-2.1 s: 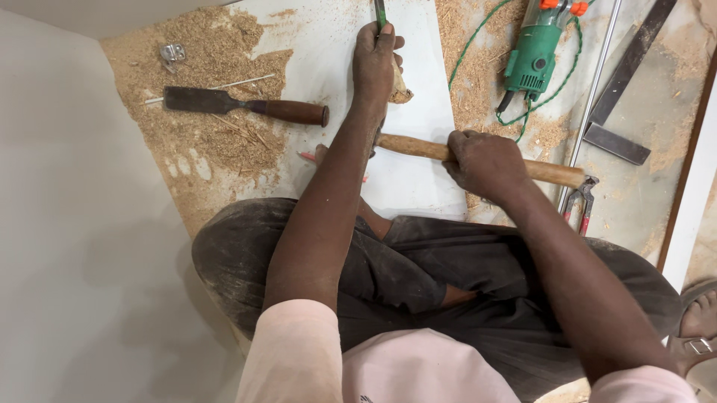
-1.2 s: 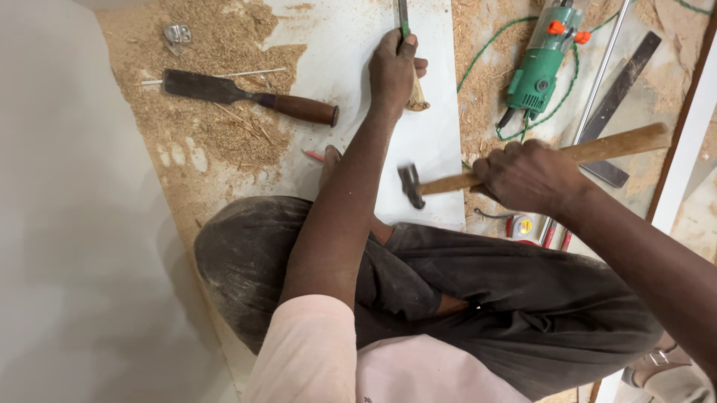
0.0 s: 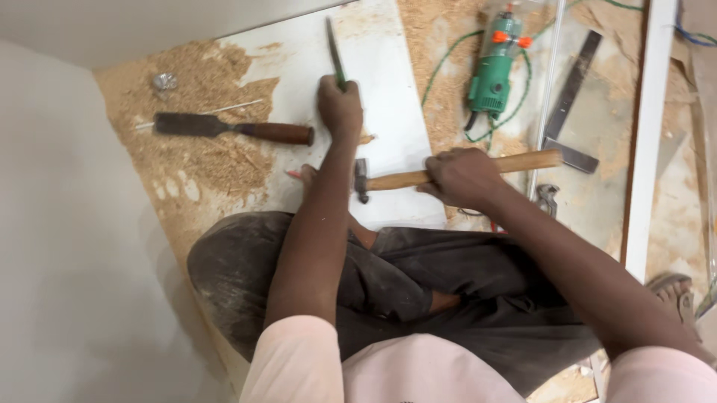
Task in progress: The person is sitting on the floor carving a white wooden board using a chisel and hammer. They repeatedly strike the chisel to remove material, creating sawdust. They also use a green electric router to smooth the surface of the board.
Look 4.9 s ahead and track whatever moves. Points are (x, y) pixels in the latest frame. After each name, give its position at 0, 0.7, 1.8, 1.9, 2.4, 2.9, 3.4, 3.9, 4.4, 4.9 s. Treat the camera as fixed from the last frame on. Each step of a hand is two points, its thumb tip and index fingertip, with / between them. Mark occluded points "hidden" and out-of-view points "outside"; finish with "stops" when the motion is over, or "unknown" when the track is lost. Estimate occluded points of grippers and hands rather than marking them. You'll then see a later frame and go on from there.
green chisel with pale wooden handle: (342, 83) (286, 106) (283, 123) stops
wooden-handled ball-peen hammer: (454, 174) (405, 188) (407, 174) (420, 173) (475, 167) (476, 170) stops
green electric router with orange knobs: (495, 67) (525, 81) (537, 57) (558, 45) outside (560, 130) (443, 179) (408, 172) (426, 176) (442, 165)
left hand: (349, 80)/(340, 81) (291, 105)/(260, 74) (399, 170)/(405, 165) (413, 167)/(419, 163) (478, 154)/(476, 156) (523, 154)/(507, 104) (461, 167)/(459, 142) (429, 161)/(432, 140) (444, 158)/(445, 132) (454, 162)/(443, 122)
right hand: (420, 190)/(443, 178) (489, 115)/(529, 107) (503, 87)/(519, 82) (521, 81)/(540, 71) (627, 86)/(695, 66) (474, 188)/(517, 148) (471, 145)/(472, 165) (466, 116)/(464, 141) (476, 115)/(467, 143) (480, 120)/(467, 163)

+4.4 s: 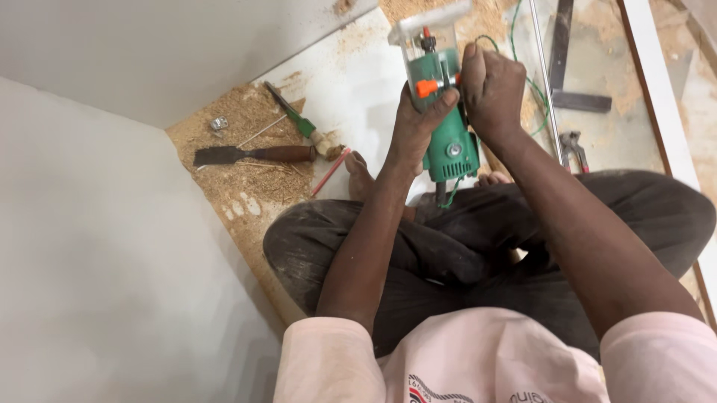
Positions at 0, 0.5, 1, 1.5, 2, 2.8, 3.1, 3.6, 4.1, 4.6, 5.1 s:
green electric router with orange knobs: (441, 106) (446, 101) (462, 83) (457, 95) (430, 86) (433, 78) (433, 80) (441, 77) (445, 76) (443, 94) (412, 89)
left hand: (454, 93)/(448, 73) (465, 95)/(443, 65) (488, 83)/(455, 45) (480, 88)/(454, 55) (442, 88)/(429, 49) (437, 83)/(421, 44) (439, 85)/(427, 45) (453, 78)/(442, 43) (461, 77)/(442, 44) (469, 80)/(457, 57) (425, 73)/(401, 65)
right hand: (471, 44)/(472, 76) (477, 48)/(478, 94) (498, 39)/(494, 78) (490, 53)/(480, 82) (462, 52)/(448, 82) (464, 51)/(458, 72) (466, 46)/(456, 75) (474, 40)/(461, 73) (475, 42)/(464, 73) (459, 77)/(459, 70) (423, 38)/(426, 69)

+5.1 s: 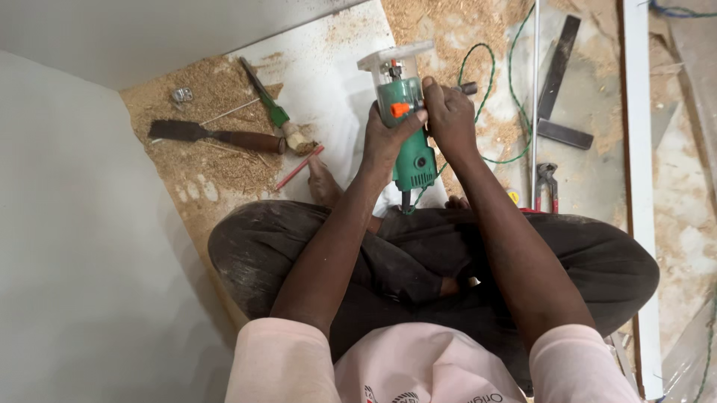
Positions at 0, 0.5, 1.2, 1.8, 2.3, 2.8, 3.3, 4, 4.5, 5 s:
green electric router with orange knobs: (407, 123) (383, 95) (371, 39) (371, 39) (365, 39) (356, 42) (360, 47) (371, 46) (392, 59) (395, 64)
left hand: (423, 114)/(404, 97) (388, 75)/(390, 75) (377, 28)/(378, 31) (379, 27)/(372, 34) (375, 23)/(360, 38) (369, 21)/(357, 42) (374, 28)/(362, 35) (400, 40)/(355, 28) (422, 56)/(381, 46) (415, 62)/(396, 41)
right hand: (431, 81)/(425, 110) (399, 92)/(406, 91) (367, 92)/(390, 43) (369, 93)/(395, 45) (371, 90)/(394, 44) (365, 87)/(389, 43) (367, 93)/(391, 44) (384, 94)/(402, 51) (423, 95)/(417, 59) (421, 107)/(422, 60)

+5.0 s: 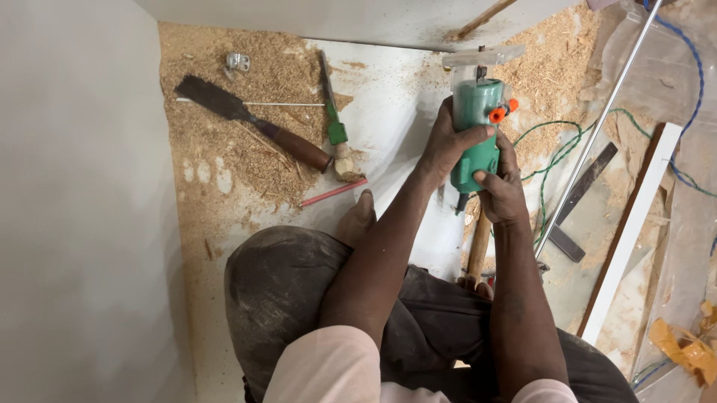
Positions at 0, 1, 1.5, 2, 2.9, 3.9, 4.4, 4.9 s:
green chisel with pale wooden handle: (336, 128) (336, 128) (336, 128) (336, 128) (423, 118) (426, 121) stops
wooden-handled ball-peen hammer: (479, 238) (479, 238) (479, 238) (479, 238) (519, 235) (541, 224) (535, 217) (526, 214)
green electric router with orange knobs: (477, 128) (575, 117) (568, 106) (562, 125) (557, 147) stops
left hand: (491, 131)/(471, 98) (478, 143)/(467, 125) (463, 146)/(453, 135) (364, 100)/(360, 68) (410, 112)/(407, 91) (426, 112)/(416, 110) (428, 111)/(419, 111) (429, 107)/(428, 108)
right hand: (476, 175)/(489, 128) (523, 140)/(556, 129) (520, 139)/(557, 126) (521, 165)/(564, 148) (487, 221)/(491, 226) (501, 188)/(505, 194) (496, 188)/(501, 194) (485, 192)/(499, 189)

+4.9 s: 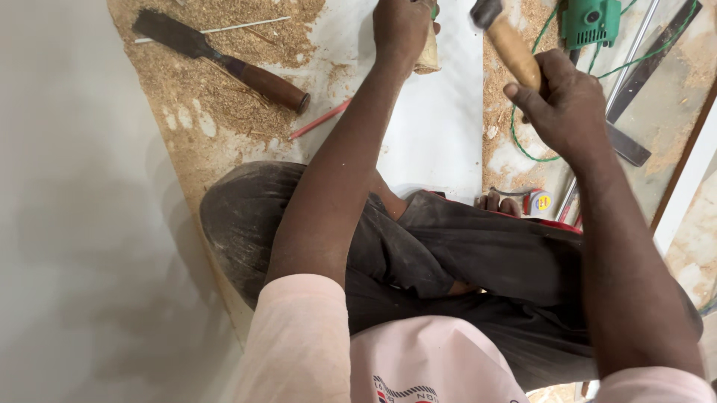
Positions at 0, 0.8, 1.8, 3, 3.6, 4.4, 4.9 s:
green chisel with pale wooden handle: (430, 16) (427, 1) outside stops
wooden-handled ball-peen hammer: (540, 92) (541, 122) (539, 118) (536, 116) (554, 108) (541, 126) (541, 125)
right hand: (507, 87)/(526, 79) (477, 143)/(504, 129) (476, 134)/(506, 120) (473, 132)/(503, 119) (485, 121)/(520, 112) (476, 142)/(508, 128) (478, 138)/(506, 123)

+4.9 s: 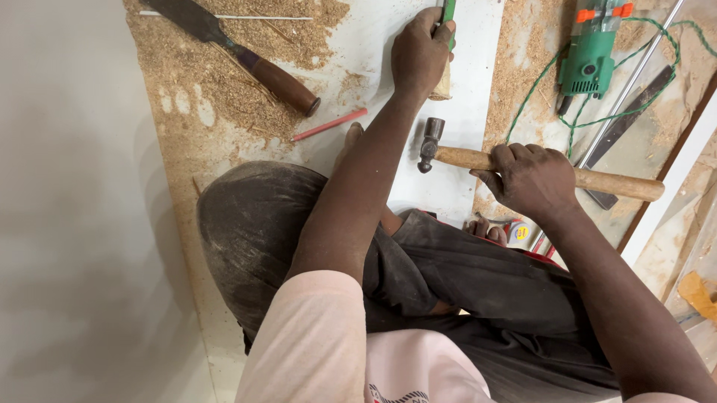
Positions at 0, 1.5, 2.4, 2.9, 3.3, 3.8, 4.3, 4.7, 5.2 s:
wooden-handled ball-peen hammer: (538, 171) (536, 174) (532, 170) (532, 171) (546, 158) (559, 144) (537, 168) (526, 166) (526, 168)
right hand: (475, 173)/(502, 163) (472, 182)/(505, 176) (468, 171)/(495, 164) (468, 172)/(495, 164) (478, 166)/(511, 160) (493, 152)/(524, 149) (475, 170)/(502, 163) (467, 170)/(494, 163) (466, 172)/(495, 164)

